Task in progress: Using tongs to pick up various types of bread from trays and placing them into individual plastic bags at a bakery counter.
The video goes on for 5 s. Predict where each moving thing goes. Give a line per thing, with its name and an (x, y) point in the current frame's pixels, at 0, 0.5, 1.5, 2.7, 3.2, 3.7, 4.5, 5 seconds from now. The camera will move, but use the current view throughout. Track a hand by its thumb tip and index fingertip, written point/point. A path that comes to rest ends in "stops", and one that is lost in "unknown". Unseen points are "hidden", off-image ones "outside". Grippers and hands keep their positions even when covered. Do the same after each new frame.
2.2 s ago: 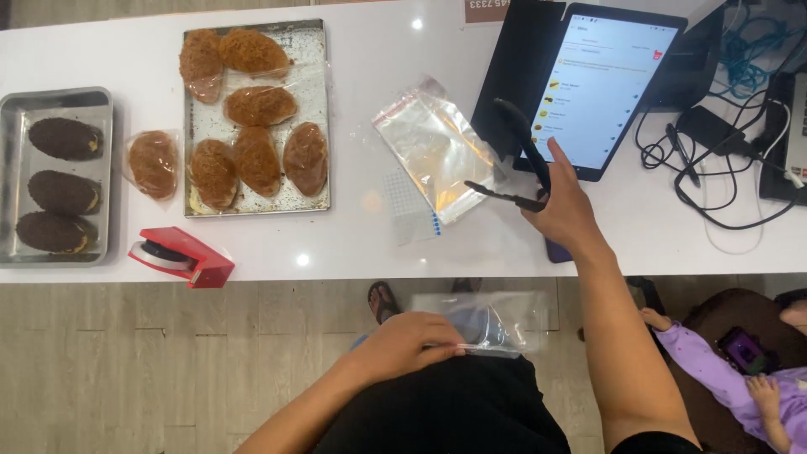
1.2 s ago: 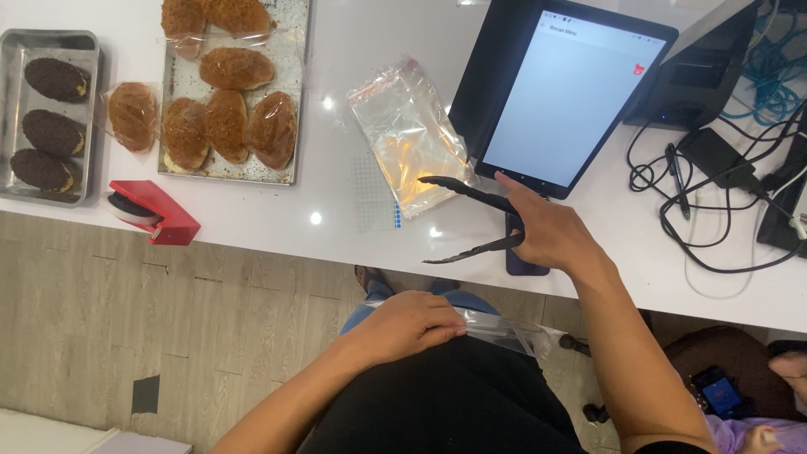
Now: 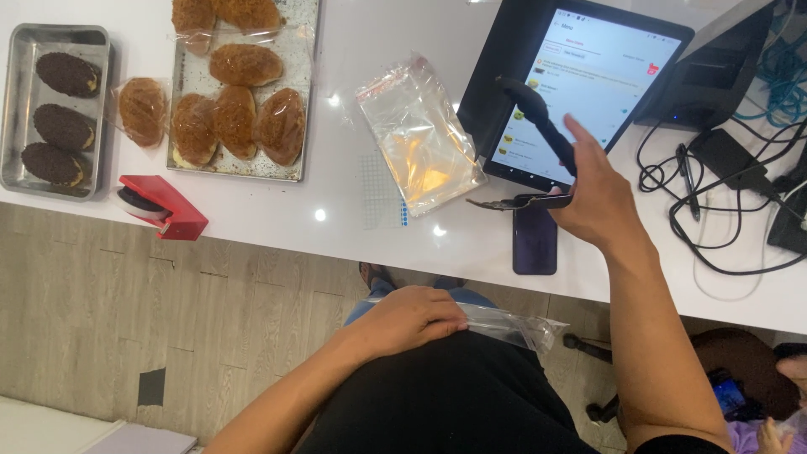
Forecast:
black tongs: (542, 164) (482, 190) (498, 199) (515, 205) (506, 217) (460, 270) (306, 319) (315, 280)
clear plastic bag: (494, 325) (493, 329) (495, 334) (497, 338) (469, 321) (323, 277) (174, 314) (200, 295)
left hand: (461, 329)/(464, 329) (460, 331)/(463, 333) (464, 336)/(468, 335) (465, 337)/(468, 338) (451, 323)/(455, 320) (326, 292)/(329, 274) (191, 329)/(192, 313) (178, 298)/(177, 278)
right hand: (551, 206)/(550, 157) (516, 225)/(508, 153) (528, 232)/(532, 165) (555, 242)/(552, 205) (545, 249)/(543, 212) (469, 286)/(489, 279) (308, 335)/(341, 328) (316, 296)/(343, 288)

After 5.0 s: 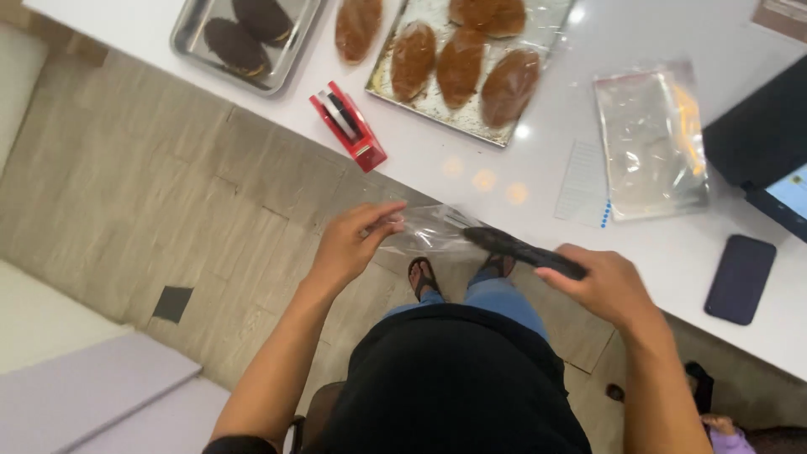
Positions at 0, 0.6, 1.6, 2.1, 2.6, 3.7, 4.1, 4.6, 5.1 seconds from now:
black tongs: (526, 252) (552, 214) (475, 142) (506, 111) (467, 106) (447, 74) (467, 18) outside outside
clear plastic bag: (422, 231) (475, 201) (372, 105) (386, 22) (406, 75) (411, 24) outside outside outside
left hand: (397, 227)/(405, 206) (505, 209)/(523, 183) (366, 85)/(381, 62) outside/(394, 0) (417, 91)/(450, 73) (517, 115)/(515, 96) outside outside outside
right hand: (535, 269)/(549, 270) (569, 224)/(584, 233) (481, 153)/(504, 176) (513, 131)/(526, 159) (460, 130)/(480, 129) (485, 124)/(492, 122) (482, 46)/(466, 58) (415, 6)/(407, 42) (381, 25)/(392, 19)

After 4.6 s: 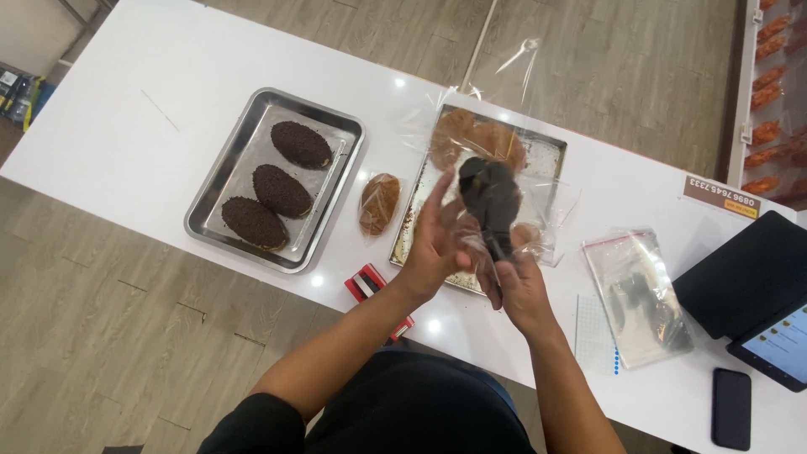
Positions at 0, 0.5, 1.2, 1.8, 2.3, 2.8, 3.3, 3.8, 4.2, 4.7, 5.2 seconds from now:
black tongs: (494, 221) (450, 227) (549, 207) (498, 207) (439, 197) (462, 229) (456, 229) (475, 231) (493, 254) (525, 257) (570, 283)
clear plastic bag: (492, 164) (454, 162) (555, 158) (472, 176) (455, 168) (454, 199) (377, 150) (423, 166) (457, 192) (514, 253) (569, 259)
left hand: (466, 263)/(449, 171) (439, 234)/(468, 228) (512, 317)/(527, 242) (494, 303)/(508, 234) (448, 261)/(512, 190) (402, 209)/(442, 159) (353, 185)/(406, 139) (397, 207)/(443, 155) (425, 268)/(498, 202) (520, 347)/(545, 270) (631, 370)/(624, 279)
right hand: (497, 258)/(474, 264) (461, 264)/(467, 254) (534, 276)/(539, 238) (486, 256)/(495, 243) (438, 258)/(467, 211) (458, 275)/(487, 232) (452, 260)/(465, 246) (488, 253)/(473, 261) (515, 258)/(479, 281) (523, 307)/(542, 260) (580, 332)/(584, 290)

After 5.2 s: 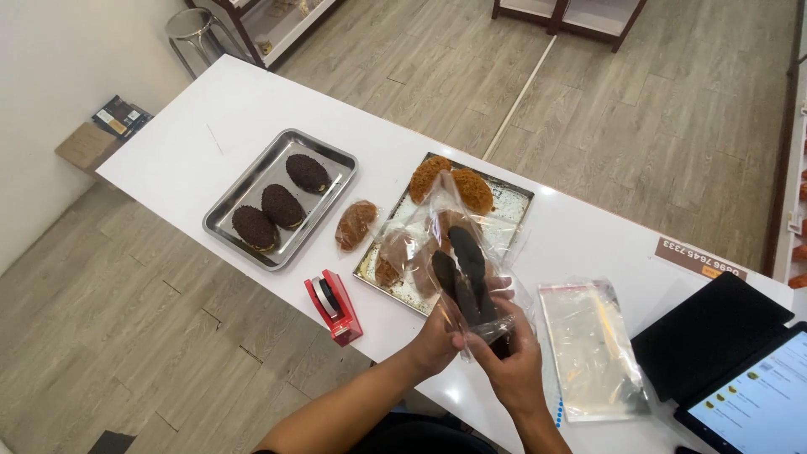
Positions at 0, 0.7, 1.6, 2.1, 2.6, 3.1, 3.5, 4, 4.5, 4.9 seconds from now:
black tongs: (470, 290) (498, 269) (417, 224) (458, 243) (550, 285) (549, 301) (543, 327) (502, 310) (453, 263) (388, 238)
clear plastic bag: (454, 259) (485, 240) (411, 181) (449, 201) (541, 250) (518, 288) (538, 330) (479, 274) (437, 256) (361, 204)
left hand: (456, 339)/(498, 280) (495, 362)/(484, 339) (385, 262)/(379, 244) (420, 271)/(425, 267) (526, 345)/(534, 341) (532, 376)/(520, 285) (553, 415)/(587, 330) (516, 414)/(542, 332) (416, 330)/(453, 257) (312, 219)/(368, 176)
right hand: (469, 333)/(486, 301) (492, 313)/(506, 290) (398, 255)/(420, 244) (436, 271)/(468, 255) (533, 318)/(549, 307) (550, 354)/(557, 320) (553, 377)/(548, 338) (501, 355)/(514, 317) (436, 307)/(454, 287) (381, 279)/(409, 247)

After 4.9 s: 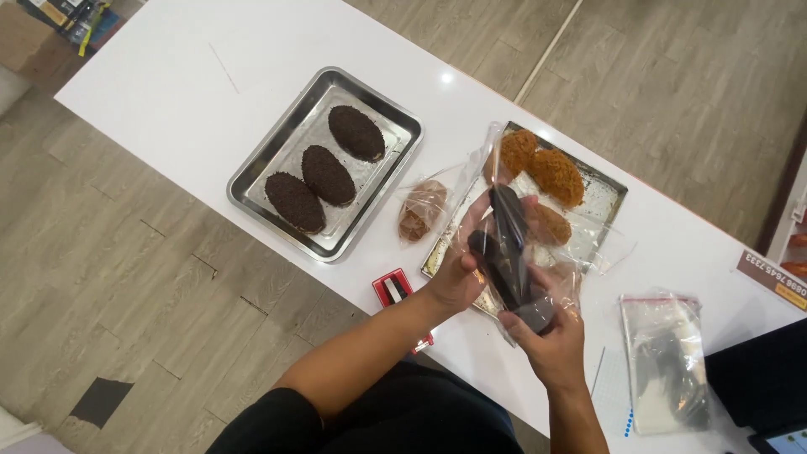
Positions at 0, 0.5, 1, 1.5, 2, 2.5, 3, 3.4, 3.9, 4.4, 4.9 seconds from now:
black tongs: (508, 259) (525, 247) (537, 250) (534, 248) (619, 248) (586, 194) (588, 200) (626, 209) (572, 193) (560, 178) (600, 183)
clear plastic bag: (492, 221) (515, 211) (525, 202) (491, 174) (434, 134) (439, 132) (456, 129) (465, 97) (532, 130) (523, 137) (455, 113)
oval golden floss bun: (555, 178) (555, 178) (555, 178) (555, 178) (555, 178) (556, 177) (555, 180) (579, 174) (522, 137) (506, 125) (443, 111)
left hand: (471, 264)/(502, 183) (491, 260)/(519, 183) (473, 238)/(548, 183) (481, 202)/(502, 134) (402, 142)/(436, 97) (420, 134)/(437, 102) (435, 127)/(451, 101) (447, 81)/(443, 60) (529, 143)/(533, 92) (511, 141)/(529, 107) (429, 105)/(457, 78)
right hand: (505, 313)/(532, 271) (526, 296)/(534, 264) (532, 302)/(547, 264) (529, 293)/(544, 264) (607, 287)/(636, 251) (585, 220)/(612, 199) (591, 218)/(608, 201) (629, 235)/(639, 209) (575, 224)/(598, 191) (550, 209)/(583, 183) (608, 220)/(621, 204)

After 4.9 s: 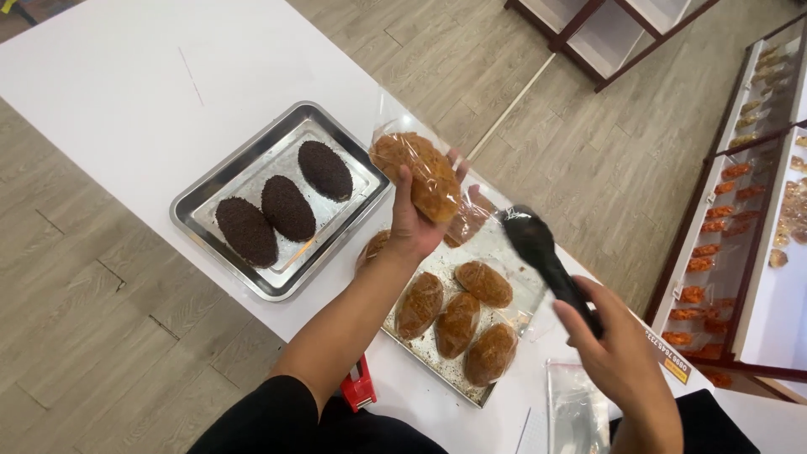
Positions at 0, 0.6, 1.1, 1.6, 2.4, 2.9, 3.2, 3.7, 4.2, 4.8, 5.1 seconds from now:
black tongs: (551, 269) (550, 228) (586, 262) (576, 248) outside (553, 452) outside outside outside outside outside
clear plastic bag: (429, 179) (490, 256) (528, 288) (535, 268) stops
oval golden floss bun: (417, 174) (486, 250) (527, 288) (530, 264) (522, 261) stops
stack of clear plastic bags: (577, 410) (577, 410) (577, 410) (577, 410) (577, 410) (577, 410) outside outside outside outside (552, 446)
clear plastic bag: hidden hidden hidden hidden hidden hidden hidden hidden (537, 434) (591, 445) outside
sheet of blue dot stickers: (533, 434) (533, 434) (533, 434) (533, 434) (533, 434) (533, 434) outside outside outside outside outside
left hand: (409, 172)/(435, 148) (490, 249)/(512, 236) (523, 251)/(527, 224) (526, 236)/(526, 231) (466, 323)/(478, 325) (485, 429)/(500, 434) (521, 435)/(535, 418) (510, 424)/(519, 406) (509, 426)/(514, 410) (600, 398)/(603, 404) (640, 437)/(665, 441)
right hand: (556, 306)/(566, 289) (543, 260)/(564, 264) (572, 284)/(591, 282) (579, 267)/(587, 265) outside outside outside outside outside outside outside

